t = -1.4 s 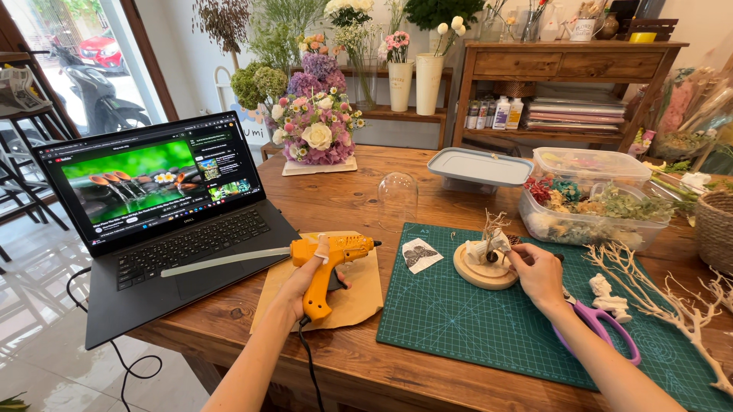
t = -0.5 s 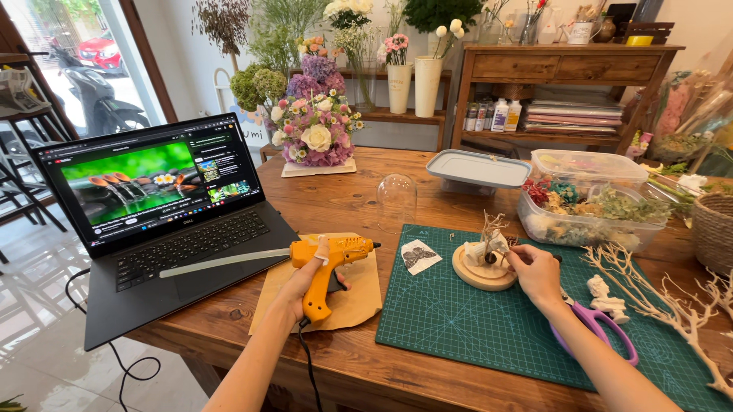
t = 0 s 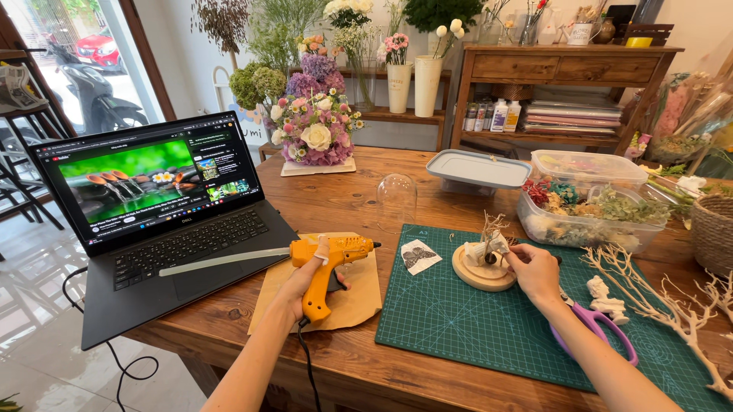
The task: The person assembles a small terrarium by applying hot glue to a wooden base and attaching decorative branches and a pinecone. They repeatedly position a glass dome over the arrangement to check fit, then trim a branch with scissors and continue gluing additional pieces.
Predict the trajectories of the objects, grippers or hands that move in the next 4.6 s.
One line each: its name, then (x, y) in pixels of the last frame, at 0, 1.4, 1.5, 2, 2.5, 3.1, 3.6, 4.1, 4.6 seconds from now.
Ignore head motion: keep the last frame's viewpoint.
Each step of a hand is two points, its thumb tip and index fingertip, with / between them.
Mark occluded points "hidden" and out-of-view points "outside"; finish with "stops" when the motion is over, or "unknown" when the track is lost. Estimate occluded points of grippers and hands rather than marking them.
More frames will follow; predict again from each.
orange hot glue gun: (325, 256) (325, 257) (325, 257) (326, 257) (325, 258) (328, 251) (437, 247) (475, 230) (487, 226)
left hand: (330, 237)/(341, 262) (329, 238)/(340, 261) (329, 239)/(340, 262) (329, 239)/(340, 261) (329, 238)/(340, 262) (333, 232)/(347, 256) (459, 256)/(444, 266) (500, 243)/(482, 250) (503, 242)/(487, 242)
right hand: (506, 252)/(506, 249) (508, 253)/(507, 247) (508, 254)/(507, 248) (506, 256)/(505, 250) (504, 256)/(504, 250) (509, 258)/(507, 248) (524, 249)/(519, 239) (510, 246)/(512, 238) (513, 246)/(512, 242)

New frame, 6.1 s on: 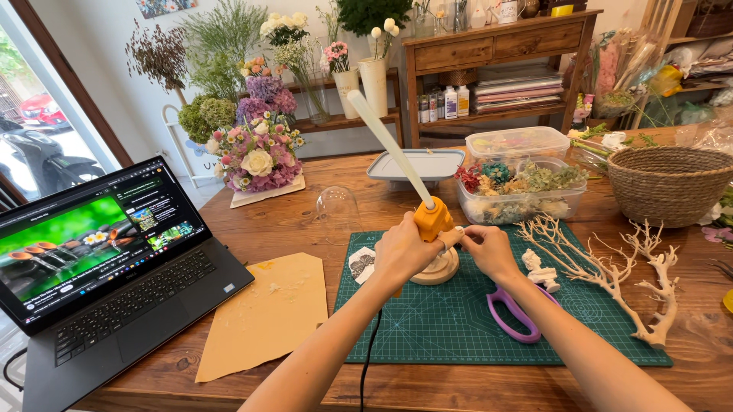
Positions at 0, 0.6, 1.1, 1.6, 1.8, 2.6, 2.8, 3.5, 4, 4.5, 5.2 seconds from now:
orange hot glue gun: (432, 221) (400, 213) (363, 220) (345, 227) (342, 229) (272, 245) (272, 254) (293, 268) (289, 271) (287, 276) (282, 283)
left hand: (450, 242)/(421, 229) (420, 226)/(406, 224) (394, 226)/(383, 233) (378, 234)/(369, 234) (375, 236)/(366, 237) (291, 228)/(289, 245) (279, 234)/(288, 256) (301, 249)/(306, 271) (302, 249)/(309, 273) (283, 251)/(289, 279) (270, 259)/(248, 270)
right hand: (455, 234)/(454, 238) (455, 234)/(450, 233) (448, 236)/(443, 232) (454, 236)/(448, 233) (453, 235)/(449, 232) (459, 239)/(459, 234) (457, 252)/(457, 245) stops

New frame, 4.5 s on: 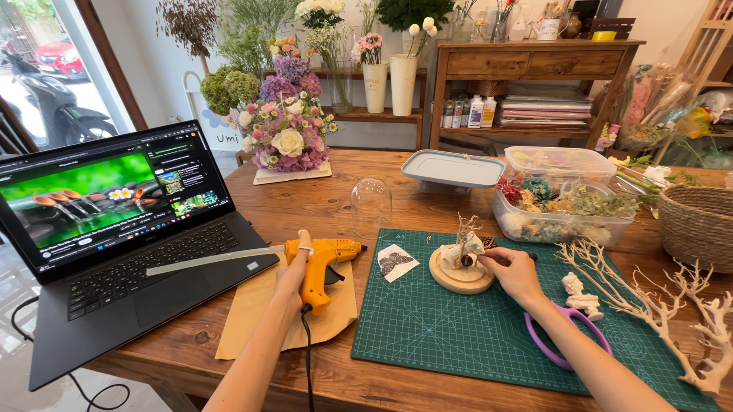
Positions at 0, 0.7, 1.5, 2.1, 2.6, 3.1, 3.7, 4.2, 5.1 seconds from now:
clear glass dome: (371, 204) (371, 204) (377, 199) (477, 165) (482, 205) (473, 231) (474, 240) (462, 166) (395, 207)
left hand: (313, 231)/(310, 260) (296, 237)/(271, 245) (406, 198)/(356, 174) (497, 168)/(457, 102) (501, 220)/(484, 153) (496, 247)/(475, 177) (492, 257)/(475, 187) (469, 167)/(431, 112) (368, 183)/(357, 176)
right hand: (477, 259)/(478, 254) (480, 260)/(481, 253) (491, 275)/(484, 269) (490, 276)/(482, 265) (494, 279)/(486, 267) (496, 280)/(486, 268) (502, 281)/(494, 257) (500, 277)/(492, 257) (430, 257)/(427, 262)

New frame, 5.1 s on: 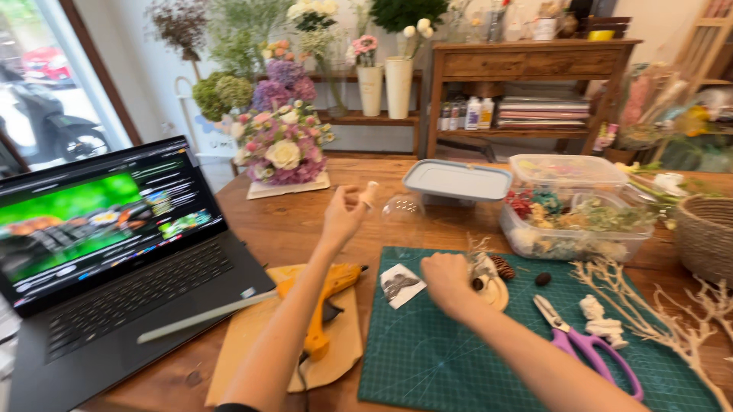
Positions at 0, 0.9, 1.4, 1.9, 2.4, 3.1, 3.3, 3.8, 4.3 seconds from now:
orange hot glue gun: (322, 286) (312, 295) (278, 314) (286, 320) stops
sheet of brown paper: (292, 332) (287, 334) (299, 322) (324, 327) (316, 324) stops
left hand: (369, 198)/(357, 190) (315, 249)/(295, 255) (278, 257)/(253, 264) (301, 239)/(285, 236) (404, 267)/(397, 257) (406, 276)/(400, 268) (405, 272)/(402, 265) (404, 242)/(415, 246) (407, 244)/(424, 252)
right hand: (435, 272)/(432, 277) (348, 360)/(354, 359) (365, 331)/(373, 332) (403, 341)/(395, 338) (481, 334)/(475, 327) (483, 335)/(483, 336) (484, 335)/(484, 339) (479, 344)/(481, 347) (477, 345)/(480, 346)

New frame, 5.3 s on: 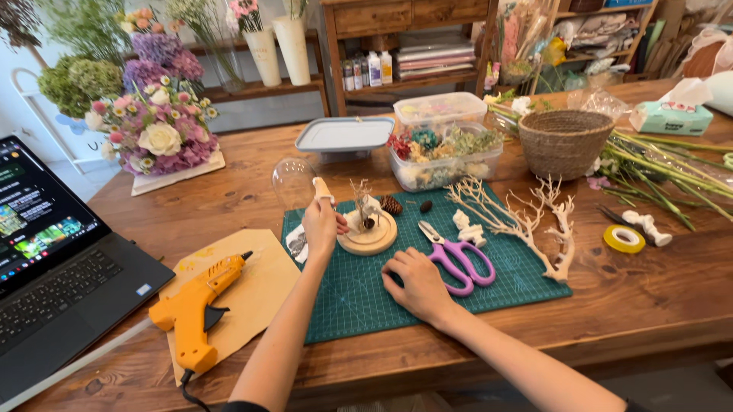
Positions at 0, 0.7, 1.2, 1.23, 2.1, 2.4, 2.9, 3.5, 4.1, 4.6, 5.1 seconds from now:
purple-handled scissors: (448, 251) (448, 251) (448, 251) (448, 251) (448, 251) (448, 251) (448, 251) (451, 276) (444, 253) (531, 177) (545, 186)
left hand: (328, 200)/(339, 207) (319, 202)/(331, 206) (298, 201)/(316, 197) (299, 201)/(316, 197) (296, 202)/(318, 202) (299, 202)/(319, 202) (301, 199)/(320, 204) (312, 185)/(324, 183) (355, 132)/(375, 147) (343, 123)/(364, 140) (342, 119)/(364, 133)
right hand: (384, 276)/(387, 276) (373, 256)/(371, 253) (357, 230)/(356, 228) (357, 230)/(356, 228) (361, 230)/(358, 231) (357, 234)/(357, 233) (364, 259)/(364, 258) (418, 250)/(418, 243) (440, 278)/(444, 245) (519, 195)/(522, 178) (531, 201)/(538, 185)

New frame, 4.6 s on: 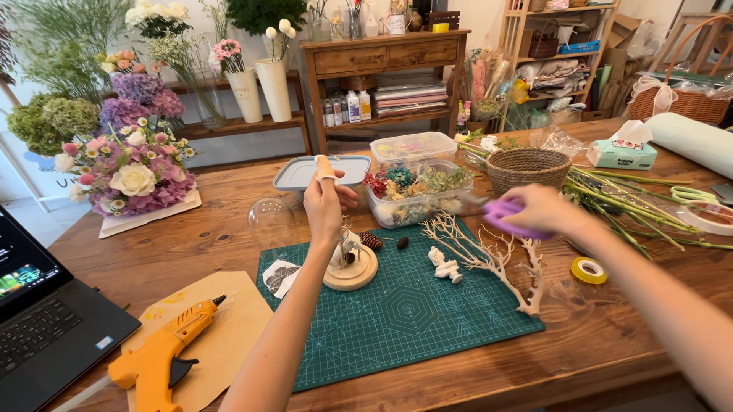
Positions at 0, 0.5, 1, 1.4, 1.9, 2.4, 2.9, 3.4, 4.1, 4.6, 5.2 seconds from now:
purple-handled scissors: (502, 212) (516, 219) (497, 234) (495, 245) (482, 248) (487, 246) (494, 242) (501, 245) (526, 211) (533, 201) (506, 209)
large pale dried branch: (495, 261) (495, 261) (495, 261) (495, 261) (495, 261) (495, 261) (495, 261) (495, 261) (505, 223) (506, 201) (484, 208)
left hand: (323, 164)/(344, 178) (322, 159)/(343, 172) (313, 173)/(331, 180) (309, 175)/(330, 187) (302, 174)/(326, 185) (295, 185)/(318, 195) (285, 195)/(307, 200) (278, 196)/(304, 203) (298, 186)/(326, 197) (392, 195)/(406, 204) (433, 239)/(443, 244)
right hand: (493, 229)/(495, 212) (504, 233)/(510, 218) (491, 244)/(495, 226) (492, 253)/(500, 236) (478, 258)/(492, 238) (495, 255)/(498, 228) (501, 251)/(507, 232) (513, 245)/(522, 241) (510, 208)/(551, 223) (519, 181)/(541, 228) (503, 198)/(530, 227)

